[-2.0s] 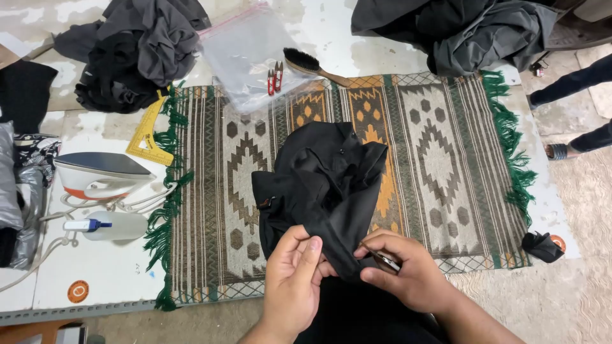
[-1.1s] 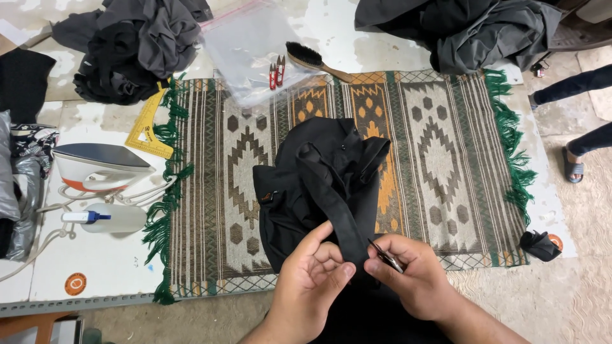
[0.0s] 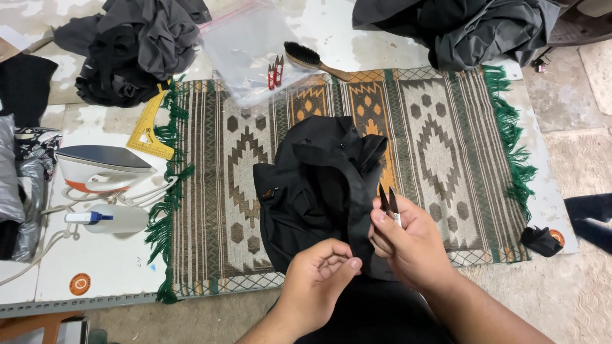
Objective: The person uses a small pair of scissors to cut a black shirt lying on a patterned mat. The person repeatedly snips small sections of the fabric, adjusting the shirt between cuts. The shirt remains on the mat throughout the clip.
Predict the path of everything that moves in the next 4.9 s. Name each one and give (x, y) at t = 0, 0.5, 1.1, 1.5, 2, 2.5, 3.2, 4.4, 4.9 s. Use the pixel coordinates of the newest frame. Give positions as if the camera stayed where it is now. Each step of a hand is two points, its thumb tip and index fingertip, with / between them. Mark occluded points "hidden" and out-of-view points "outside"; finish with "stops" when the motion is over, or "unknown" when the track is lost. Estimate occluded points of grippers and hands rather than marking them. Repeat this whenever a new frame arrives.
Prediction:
small scissors with black blades and silver handle: (391, 209) (384, 243) (388, 242) (389, 243) (391, 242) (386, 250) (391, 240) (389, 246) (398, 240)
left hand: (359, 262)/(355, 265) (342, 248)/(339, 255) (360, 262)/(360, 256) (357, 264)/(366, 253) (343, 254)/(357, 243) (306, 227)/(318, 200) (356, 257)/(363, 263) (331, 232)/(335, 223) (357, 264)/(339, 216)
right hand: (376, 213)/(375, 216) (364, 251)/(369, 250) (369, 246)/(369, 247) (369, 250)/(370, 257) (371, 245)/(367, 246) (367, 261)/(371, 257) (371, 251)/(374, 251) (367, 264)/(373, 256) (381, 245)/(375, 244)

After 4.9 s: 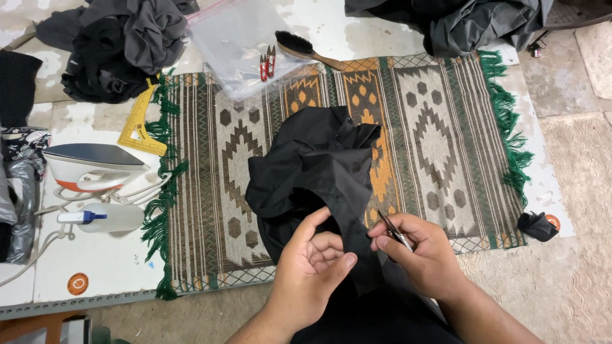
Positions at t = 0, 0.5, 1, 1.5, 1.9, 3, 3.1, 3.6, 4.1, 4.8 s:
small scissors with black blades and silver handle: (395, 232) (397, 245) (399, 240) (401, 228) (400, 227) (406, 256) (406, 256) (408, 257) (407, 258) (406, 237)
left hand: (354, 257)/(335, 209) (345, 246)/(314, 211) (360, 264)/(361, 241) (363, 258)/(359, 255) (370, 270)/(374, 248) (373, 269)/(377, 248) (373, 268)/(377, 247) (375, 272)/(380, 250) (374, 273)/(380, 251) (369, 273)/(373, 250)
right hand: (378, 238)/(372, 236) (374, 246)/(379, 250) (387, 242)/(382, 249) (389, 230)/(389, 243) (390, 232)/(381, 227) (391, 267)/(384, 253) (392, 266)/(385, 253) (393, 269)/(387, 257) (394, 270)/(390, 259) (387, 255)/(385, 246)

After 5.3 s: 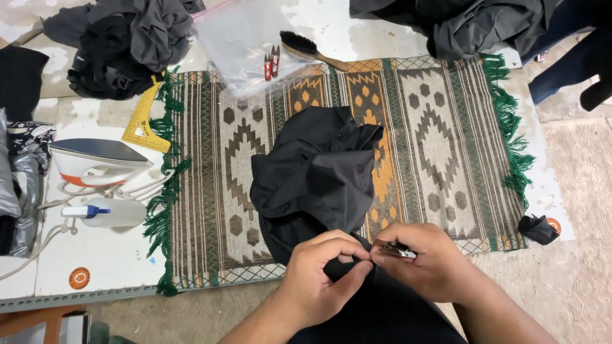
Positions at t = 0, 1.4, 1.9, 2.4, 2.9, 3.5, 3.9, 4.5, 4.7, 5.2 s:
small scissors with black blades and silver handle: (394, 249) (412, 249) (409, 250) (405, 249) (403, 250) (388, 237) (380, 228) (380, 253) (381, 253) (401, 252)
left hand: (370, 264)/(371, 259) (358, 257)/(365, 259) (361, 255)/(365, 262) (359, 255)/(363, 261) (359, 253)/(362, 258) (272, 230)/(274, 225) (296, 244)/(299, 238) (351, 253)/(353, 250) (345, 254)/(352, 253) (357, 258)/(363, 256)
right hand: (374, 257)/(376, 253) (396, 267)/(399, 258) (388, 268)/(390, 258) (387, 266)/(390, 256) (396, 292)/(382, 257) (376, 247)/(383, 251) (368, 241)/(377, 246) (360, 260)/(369, 261) (361, 261)/(372, 262) (377, 268)/(378, 259)

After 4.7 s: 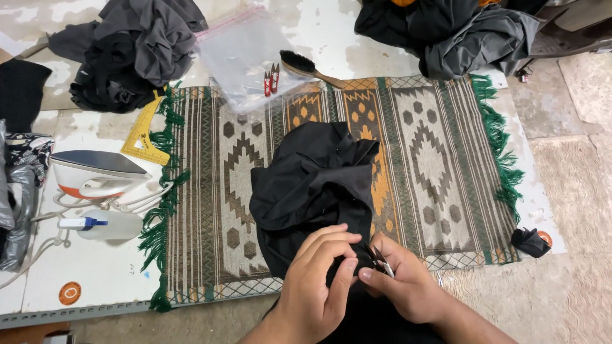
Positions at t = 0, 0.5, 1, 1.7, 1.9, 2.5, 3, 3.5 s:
small scissors with black blades and silver handle: (381, 262) (401, 261) (395, 265) (417, 274) (414, 276) (410, 279) (415, 268) (400, 258)
left hand: (348, 260)/(355, 260) (359, 265)/(364, 264) (360, 262)/(365, 261) (367, 273)/(370, 270) (365, 274)/(369, 270) (363, 276)/(369, 273) (367, 270)/(369, 267) (371, 282)/(361, 254)
right hand: (362, 270)/(373, 271) (377, 277)/(378, 268) (374, 278)/(383, 280) (398, 288)/(397, 274) (395, 290)/(394, 275) (391, 293)/(390, 280) (405, 297)/(392, 269) (381, 271)/(386, 272)

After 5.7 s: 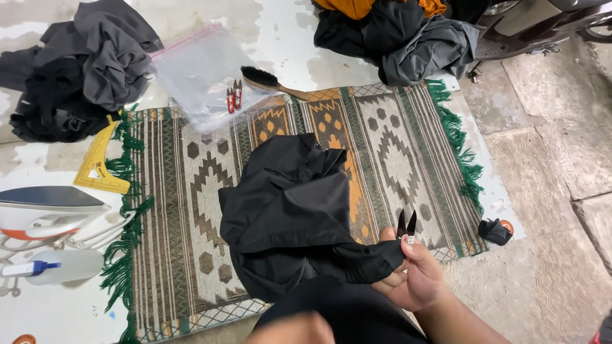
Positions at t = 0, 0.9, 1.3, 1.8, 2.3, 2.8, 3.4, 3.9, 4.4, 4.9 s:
black shirt: (290, 216) (289, 216) (290, 215) (291, 215) (290, 215) (295, 212) (290, 211) (276, 214) (265, 209) (283, 204)
small scissors with black blades and silver handle: (406, 230) (401, 211) (397, 232) (397, 242) (397, 246) (409, 234) (395, 229) (364, 216) (342, 248) (356, 251)
left hand: outside (340, 286)/(335, 257) (320, 256)/(330, 259) (316, 260)/(316, 261) (318, 250)/(312, 258) (334, 273)/(334, 277) (301, 271)/(291, 240) (304, 270)/(310, 249) (284, 261)/(287, 255) (313, 261)/(303, 255)
right hand: (403, 244)/(396, 253) (385, 230)/(386, 229) (363, 246)/(387, 248) (364, 259)/(386, 257) (361, 259)/(383, 259) (375, 248)/(397, 251) (366, 247)/(385, 247) (331, 233)/(354, 234) (314, 255)/(320, 243) (327, 257)/(326, 246)

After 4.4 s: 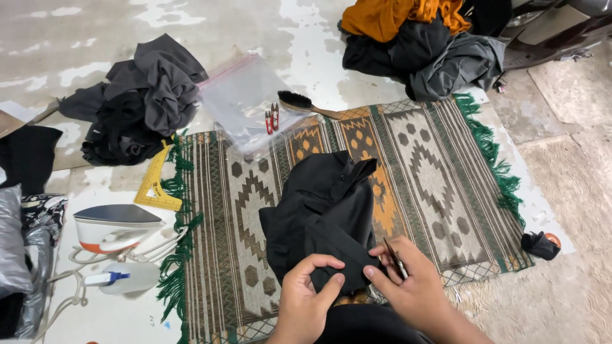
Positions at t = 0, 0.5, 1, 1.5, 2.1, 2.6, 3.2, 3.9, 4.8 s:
black shirt: (320, 224) (338, 218) (348, 206) (348, 218) (354, 217) (355, 221) (352, 219) stops
small scissors with black blades and silver handle: (396, 260) (411, 262) (421, 244) (414, 270) (417, 272) (416, 271) (411, 271) (407, 273) (410, 276)
left hand: (342, 272)/(344, 266) (372, 271)/(361, 266) (385, 261)/(373, 259) (387, 265)/(377, 261) (385, 267)/(384, 258) (388, 267)/(383, 259) (384, 267)/(378, 259) stops
right hand: (369, 266)/(372, 255) (383, 268)/(381, 258) (420, 249)/(398, 226) (403, 273)/(405, 252) (408, 276)/(412, 260) (408, 275)/(414, 259) (405, 274)/(412, 263) (405, 278)/(409, 267) (403, 279)/(407, 266)

